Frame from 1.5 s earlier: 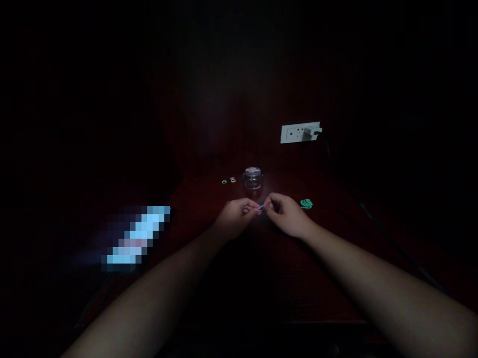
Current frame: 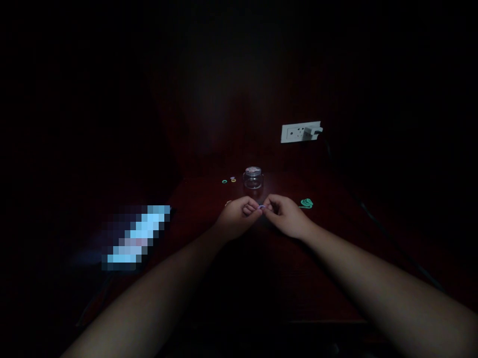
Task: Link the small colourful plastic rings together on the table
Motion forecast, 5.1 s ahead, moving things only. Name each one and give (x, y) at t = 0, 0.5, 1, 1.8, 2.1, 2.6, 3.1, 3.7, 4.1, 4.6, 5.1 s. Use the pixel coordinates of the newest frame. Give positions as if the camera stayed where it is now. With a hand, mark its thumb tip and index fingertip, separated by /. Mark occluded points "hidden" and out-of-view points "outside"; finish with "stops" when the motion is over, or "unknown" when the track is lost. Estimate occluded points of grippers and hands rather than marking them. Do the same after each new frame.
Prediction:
right hand: (263, 211)/(266, 214) (263, 211)/(265, 214) (262, 210)/(266, 214) (263, 212)/(266, 215) (263, 212)/(266, 215) (262, 214)/(266, 217) (262, 215)/(266, 218) (262, 216)/(266, 220) (262, 218)/(265, 222) stops

